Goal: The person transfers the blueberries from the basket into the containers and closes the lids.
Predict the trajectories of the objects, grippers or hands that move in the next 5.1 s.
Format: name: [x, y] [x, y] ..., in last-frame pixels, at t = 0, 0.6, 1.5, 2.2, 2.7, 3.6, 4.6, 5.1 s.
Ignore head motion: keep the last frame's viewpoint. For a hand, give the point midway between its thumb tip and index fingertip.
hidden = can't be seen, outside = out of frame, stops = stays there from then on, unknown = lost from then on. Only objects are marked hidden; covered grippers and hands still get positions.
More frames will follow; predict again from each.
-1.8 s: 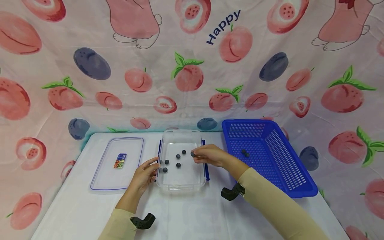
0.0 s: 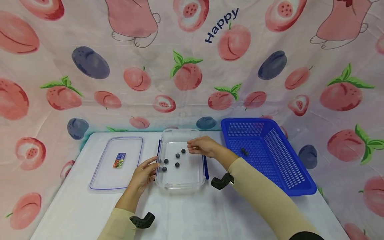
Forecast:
dark blueberry: [246, 154] [246, 154] [246, 154] [246, 153] [247, 153] hidden hidden [240, 145]
right hand: [191, 144] [236, 131] [250, 149] [246, 152] [247, 153] [251, 147] [243, 145] [241, 144]

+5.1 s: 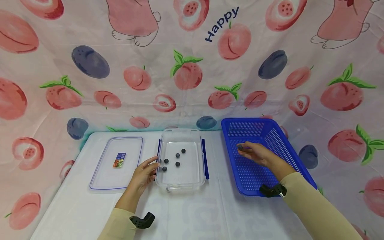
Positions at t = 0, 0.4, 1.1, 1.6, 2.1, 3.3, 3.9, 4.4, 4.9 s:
dark blueberry: [239, 146] [235, 148] [229, 148] [220, 147] [209, 147] [190, 147] [182, 149] stops
right hand: [241, 145] [236, 146] [230, 148] [221, 147] [210, 148] [191, 149] [183, 151] [181, 153] [181, 155]

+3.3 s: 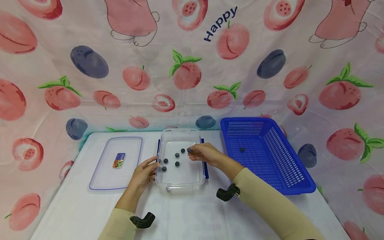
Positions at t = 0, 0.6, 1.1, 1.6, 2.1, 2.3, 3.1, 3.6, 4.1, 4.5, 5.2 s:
dark blueberry: [190, 151] [183, 152] [181, 151] [181, 151] [168, 152] stops
right hand: [190, 149] [182, 152] [181, 153] [181, 155] [181, 156] [180, 153] [237, 121] [248, 139] [246, 145] [244, 148] [243, 150]

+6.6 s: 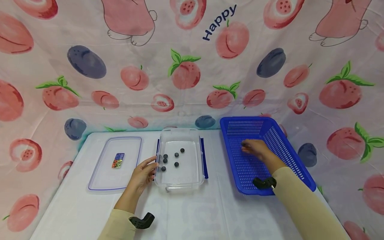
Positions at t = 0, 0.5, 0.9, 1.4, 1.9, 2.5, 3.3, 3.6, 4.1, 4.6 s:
dark blueberry: [244, 144] [240, 143] [233, 145] [224, 147] [214, 148] [204, 150] [191, 149] [188, 148] [181, 152] [182, 157]
right hand: [244, 141] [240, 141] [234, 143] [225, 145] [215, 147] [206, 148] [192, 148] [189, 147] [182, 151] [185, 155]

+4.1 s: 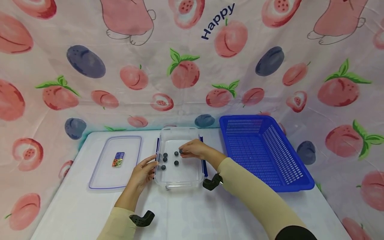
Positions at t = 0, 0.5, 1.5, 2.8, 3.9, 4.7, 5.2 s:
dark blueberry: [181, 151] [181, 156] [168, 157] stops
left hand: [158, 158] [158, 158] [158, 158] [105, 163] [98, 169] [97, 169] [94, 170]
right hand: [182, 149] [184, 154] [181, 154] [122, 181] [136, 168] stops

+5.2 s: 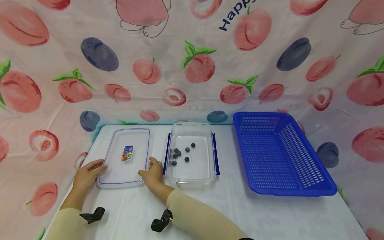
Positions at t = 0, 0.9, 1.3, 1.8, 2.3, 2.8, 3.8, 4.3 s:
clear plastic lid with blue trim and label: [126, 156] [112, 161] [122, 158] [141, 153] [162, 148] [181, 148] [191, 150] [191, 150]
left hand: [107, 163] [90, 169] [100, 166] [119, 160] [140, 153] [160, 152] [171, 152] [171, 152]
right hand: [146, 164] [136, 167] [146, 163] [165, 159] [187, 154] [205, 153] [213, 155] [213, 155]

